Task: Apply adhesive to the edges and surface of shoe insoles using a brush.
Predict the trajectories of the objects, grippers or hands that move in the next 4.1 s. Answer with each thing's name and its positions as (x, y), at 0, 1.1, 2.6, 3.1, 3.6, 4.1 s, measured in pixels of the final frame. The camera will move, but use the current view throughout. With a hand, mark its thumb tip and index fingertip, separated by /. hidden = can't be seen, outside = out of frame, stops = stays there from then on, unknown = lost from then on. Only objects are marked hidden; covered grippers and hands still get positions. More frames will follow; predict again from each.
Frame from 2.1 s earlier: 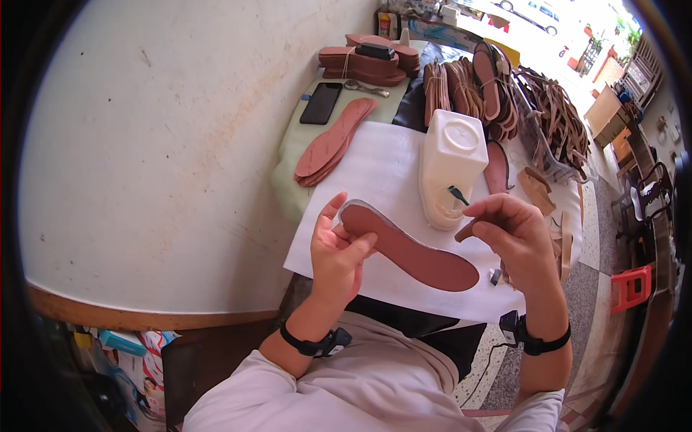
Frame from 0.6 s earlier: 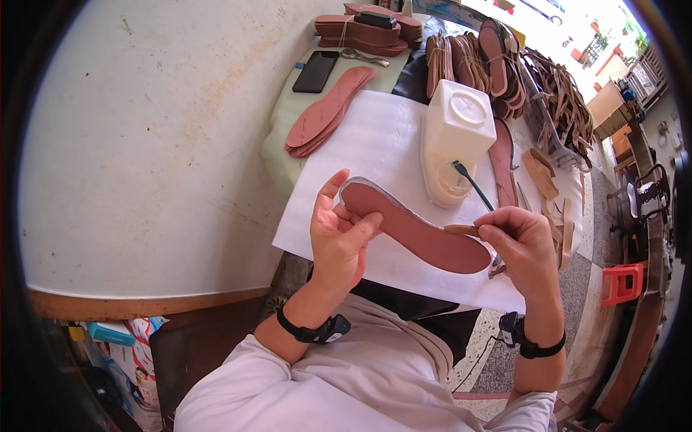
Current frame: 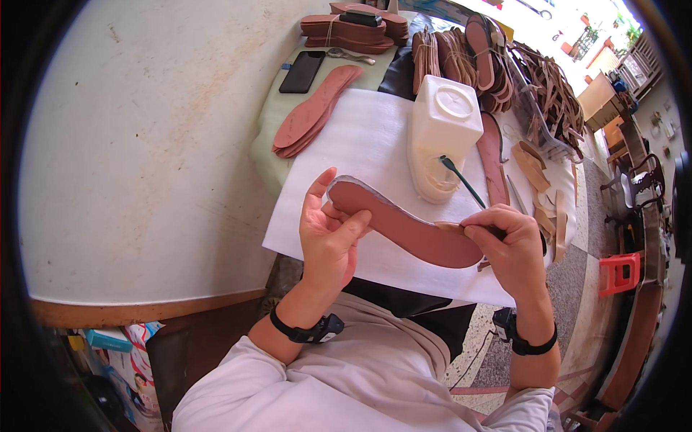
reddish-brown shoe insole: (405, 229) (402, 227) (389, 231) (391, 237) (396, 238) (399, 239)
tan edging strip: (465, 228) (461, 231) (450, 241) (460, 245) (462, 248) (471, 252)
left hand: (366, 214)/(335, 171) (364, 210)/(335, 166) (423, 240)/(429, 230) (416, 240)/(418, 238) stops
right hand: (472, 231)/(469, 224) (464, 235)/(462, 228) (443, 243)/(450, 239) (476, 240)/(481, 235) (475, 248)/(477, 246) (477, 252)/(477, 249)

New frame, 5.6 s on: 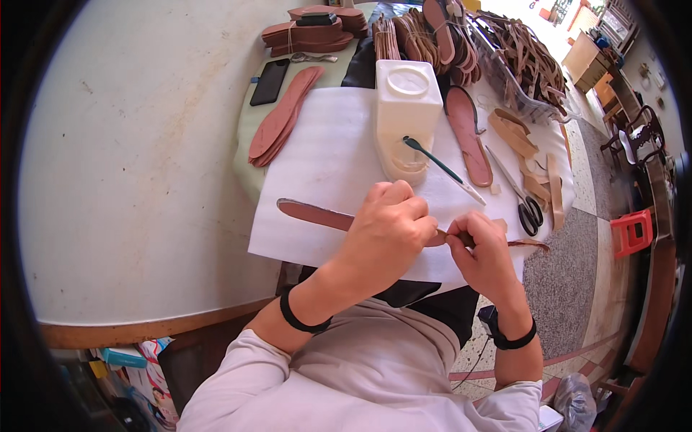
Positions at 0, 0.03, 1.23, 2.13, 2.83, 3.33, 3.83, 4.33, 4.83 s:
reddish-brown shoe insole: (362, 225) (363, 225) (343, 262) (345, 264) (364, 285) (386, 273) (379, 259) (380, 261) (384, 259)
tan edging strip: (450, 235) (451, 236) (447, 258) (428, 244) (427, 246) (415, 227) (420, 232) (406, 227) (409, 233)
left hand: (428, 234)/(427, 231) (430, 235)/(429, 232) (392, 245)/(393, 236) (377, 232)/(378, 225) (394, 253)/(397, 209) (399, 224)/(393, 220) (375, 198)/(373, 197) (364, 193)/(365, 193) (360, 192)/(363, 190)
right hand: (453, 240)/(455, 234) (453, 240)/(455, 235) (464, 258)/(471, 258) (431, 260)/(437, 264) (434, 255)/(439, 252) (423, 233)/(426, 230) (446, 232)/(446, 229) (430, 241)/(433, 244) (424, 246)/(428, 249)

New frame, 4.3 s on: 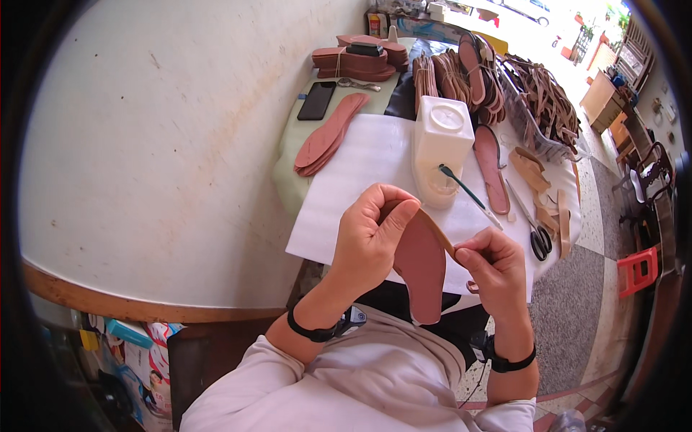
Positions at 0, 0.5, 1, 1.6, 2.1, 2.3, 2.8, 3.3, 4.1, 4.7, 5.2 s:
reddish-brown shoe insole: (419, 261) (421, 261) (427, 262) (428, 279) (426, 281) (426, 281) (422, 277) (427, 278) (424, 281) stops
tan edging strip: (441, 235) (442, 243) (445, 244) (440, 259) (446, 270) (444, 270) (440, 267) (443, 268) (446, 278) (453, 285) (456, 282)
left hand: (413, 203)/(411, 204) (408, 203)/(408, 203) (413, 203)/(414, 203) (431, 256)/(432, 248) (423, 261)/(423, 255) (420, 259)/(418, 254) (415, 252)/(413, 249) (421, 253)/(418, 250) (439, 281)/(435, 275) (430, 279)/(428, 277) (427, 277)/(425, 274)
right hand: (459, 251)/(461, 253) (451, 257)/(455, 259) (451, 260)/(454, 260) (444, 268)/(447, 264) (460, 270)/(462, 266) (461, 270)/(462, 271) (456, 275)/(458, 276) (458, 280)/(462, 280) (455, 283)/(458, 277) (471, 284)/(471, 279) (480, 278)/(485, 275)

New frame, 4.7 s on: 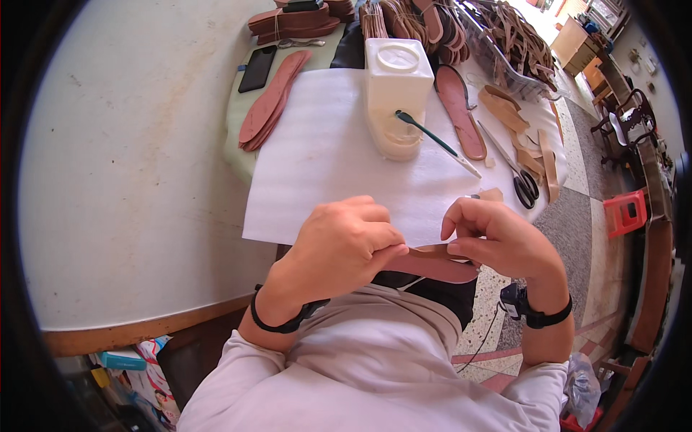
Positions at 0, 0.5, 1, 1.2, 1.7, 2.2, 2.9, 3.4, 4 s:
reddish-brown shoe insole: (395, 260) (394, 257) (392, 253) (391, 255) (393, 251) (393, 252) (386, 241) (380, 244) (369, 246)
tan edging strip: (430, 251) (434, 247) (433, 240) (433, 243) (435, 241) (439, 242) (434, 239) (448, 245) (452, 239)
left hand: (402, 248)/(398, 245) (397, 245)/(395, 242) (397, 240)/(395, 239) (396, 240)/(393, 238) (392, 236)/(390, 234) (393, 236)/(391, 233) (392, 230)/(385, 228) (430, 248)/(423, 242) (398, 238)/(391, 234)
right hand: (451, 248)/(451, 241) (462, 238)/(468, 234) (467, 230)/(468, 229) (472, 237)/(471, 236) (473, 244)/(473, 241) (476, 248)/(476, 243) (471, 250)/(472, 243) (469, 246)/(471, 242) (477, 232)/(478, 232)

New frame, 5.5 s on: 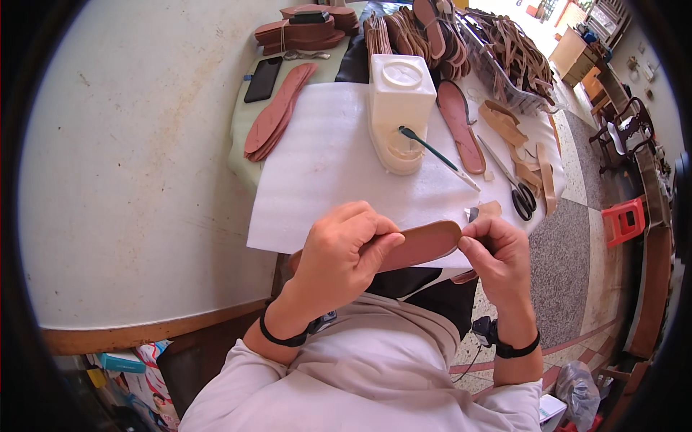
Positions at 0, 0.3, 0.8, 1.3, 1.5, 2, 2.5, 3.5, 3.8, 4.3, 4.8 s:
reddish-brown shoe insole: (381, 252) (386, 249) (366, 247) (366, 251) (361, 249) (359, 247) (368, 246) (377, 243) (380, 242) (382, 243) (387, 239)
tan edging strip: (456, 229) (459, 224) (423, 222) (418, 224) (414, 217) (404, 213) (398, 213) (403, 222) (402, 222) (403, 225) (411, 219)
left hand: (395, 234)/(392, 233) (408, 236)/(410, 216) (415, 222)/(410, 221) (392, 205)/(387, 208) (382, 195)/(378, 199) (370, 186)/(368, 193) (369, 179)/(369, 188) unknown
right hand: (459, 239)/(460, 241) (466, 233)/(470, 230) (430, 228)/(432, 223) (435, 216)/(436, 216) (438, 215)/(440, 217) (424, 223)/(423, 222) (408, 236)/(408, 236) (402, 239)/(403, 241) (401, 239)/(402, 242) (400, 241)/(403, 243) (406, 231)/(404, 232)

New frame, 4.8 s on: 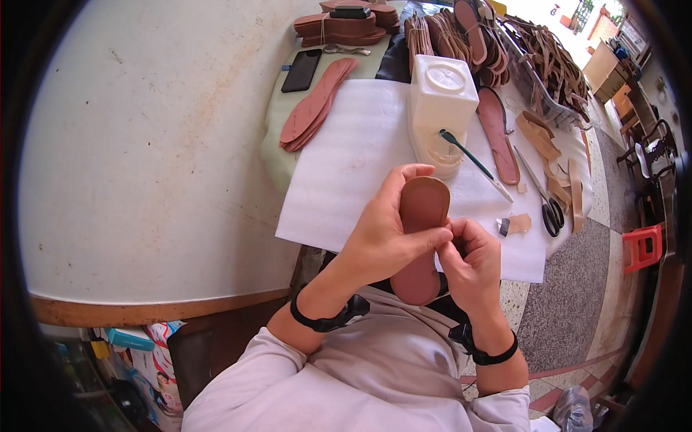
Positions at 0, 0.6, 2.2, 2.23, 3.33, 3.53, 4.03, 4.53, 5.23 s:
reddish-brown shoe insole: (421, 242) (418, 236) (412, 231) (414, 231) (412, 215) (411, 214) (410, 216) (413, 209) (408, 198)
tan edging strip: (446, 225) (438, 228) (431, 242) (432, 242) (441, 239) (441, 239) (438, 244) (444, 238) (443, 240)
left hand: (447, 227)/(434, 177) (441, 216)/(426, 181) (431, 205)/(419, 182) (432, 206)/(421, 182) (435, 216)/(425, 187) (433, 214)/(423, 186) (433, 215)/(421, 188) (440, 220)/(431, 201) (435, 230)/(426, 205)
right hand: (439, 236)/(437, 237) (439, 229)/(439, 229) (441, 253)/(442, 248) (441, 253)/(443, 248) (456, 242)/(455, 240) (454, 243)/(455, 242) (447, 252)/(448, 252) (450, 249)/(452, 245) (447, 248)/(447, 245)

